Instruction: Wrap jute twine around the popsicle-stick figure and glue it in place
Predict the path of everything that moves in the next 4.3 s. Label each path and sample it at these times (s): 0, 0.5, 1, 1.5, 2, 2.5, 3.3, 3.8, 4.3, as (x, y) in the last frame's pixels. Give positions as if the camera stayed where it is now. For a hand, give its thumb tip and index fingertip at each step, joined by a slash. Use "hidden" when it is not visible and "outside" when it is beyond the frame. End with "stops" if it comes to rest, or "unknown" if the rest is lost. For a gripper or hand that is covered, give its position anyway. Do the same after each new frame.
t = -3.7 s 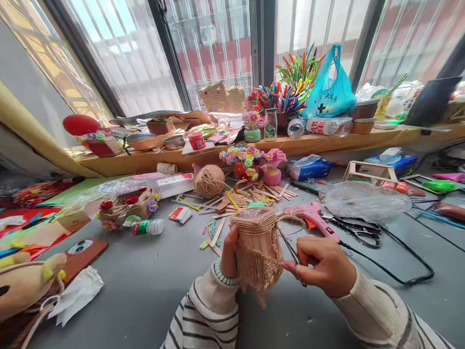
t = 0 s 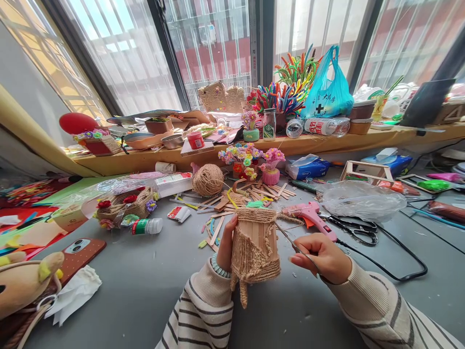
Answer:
right hand: (287, 260)/(314, 260) (295, 256)/(317, 268) (293, 255)/(317, 266) (295, 257)/(316, 268) (292, 256)/(314, 270) (306, 258)/(316, 282) (300, 259)/(312, 283) (292, 264)/(311, 271) (287, 262)/(315, 265)

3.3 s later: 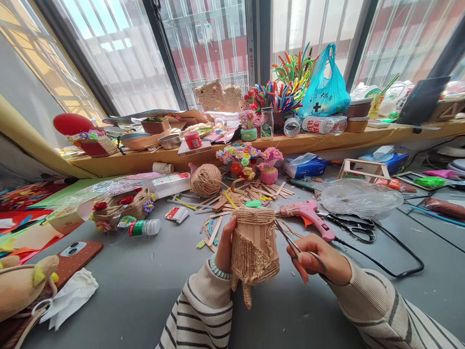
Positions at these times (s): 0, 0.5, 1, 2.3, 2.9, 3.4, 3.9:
twine-wrapped popsicle-stick figure: (255, 248) (255, 248) hidden (244, 230) (245, 232) (249, 239) (250, 240)
small silver scissors: (294, 245) (293, 247) (293, 244) (295, 225) (296, 232) (295, 234) (292, 237)
strand of jute twine: (289, 229) (289, 229) (289, 229) (280, 232) (280, 237) (283, 241) (286, 237)
right hand: (298, 258)/(310, 281) (290, 263)/(309, 269) (285, 261)/(313, 263) (290, 232)/(303, 246) (290, 238)/(298, 246) (297, 240)/(304, 245) (298, 237)/(302, 245)

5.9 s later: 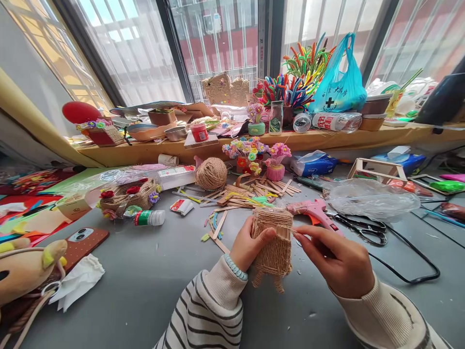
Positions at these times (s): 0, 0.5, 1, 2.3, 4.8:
strand of jute twine: (293, 230) (282, 232) (283, 232) (279, 233) (288, 232)
left hand: (275, 226)/(268, 218) (285, 232)/(271, 220) (280, 226)/(271, 218) (272, 219)/(272, 219) unknown
right hand: (300, 237)/(293, 233) (291, 238)/(290, 235) (291, 240)/(287, 237) (290, 246)/(276, 237) (293, 238)/(294, 237)

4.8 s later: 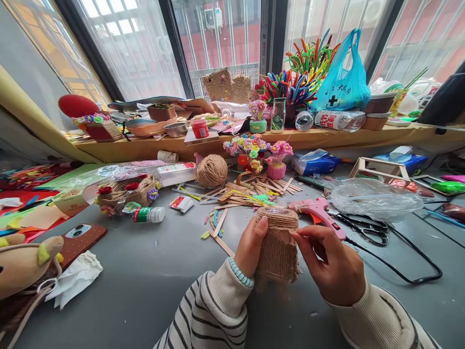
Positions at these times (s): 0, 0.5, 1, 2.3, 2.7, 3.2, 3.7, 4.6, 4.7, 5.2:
twine-wrapped popsicle-stick figure: hidden (277, 247) (275, 250) (276, 252) (276, 251) (268, 236) (269, 238) (237, 216) (238, 216) (246, 218)
strand of jute twine: (291, 231) (296, 229) (300, 229) (303, 230) (303, 230) (298, 230) (294, 226) (337, 273) stops
pink hot glue gun: (317, 210) (317, 210) (317, 210) (317, 210) (317, 210) (317, 210) (317, 210) (316, 209) (316, 209) (319, 198)
right hand: (296, 237)/(297, 236) (303, 235)/(301, 235) (308, 235)/(305, 236) (305, 232)/(309, 241) (305, 230)/(309, 240) (301, 233)/(303, 225) (313, 229)/(305, 235) (322, 216)/(328, 214) (323, 217)/(324, 218) (324, 203)/(324, 205)

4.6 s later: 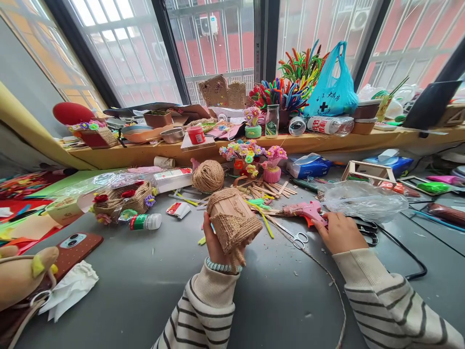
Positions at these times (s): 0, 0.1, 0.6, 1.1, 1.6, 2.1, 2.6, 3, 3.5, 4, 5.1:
twine-wrapped popsicle-stick figure: (233, 221) (235, 221) (243, 222) (259, 228) (267, 235) stops
pink hot glue gun: (310, 211) (311, 211) (312, 201) (315, 199) (316, 203) (312, 207) stops
left hand: (208, 210)/(230, 198) (209, 210)/(229, 197) (219, 208)/(242, 203) (248, 209)/(265, 209) (272, 227)/(258, 219) (275, 226)/(258, 219) (274, 226)/(258, 219) stops
right hand: (317, 218)/(322, 217) (317, 219)/(318, 220) (317, 206)/(318, 208) (307, 214)/(318, 207) (305, 218)/(321, 206) (300, 221)/(320, 211) (299, 221)/(318, 212) (303, 220)/(318, 211) (305, 219)/(316, 211) stops

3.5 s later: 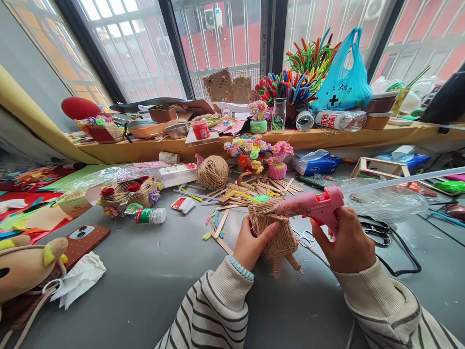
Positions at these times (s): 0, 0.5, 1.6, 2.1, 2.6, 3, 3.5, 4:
left hand: (280, 223)/(263, 215) (280, 221)/(263, 216) (279, 219)/(263, 215) (275, 218)/(263, 214) (274, 218)/(262, 214) (273, 216)/(262, 213) stops

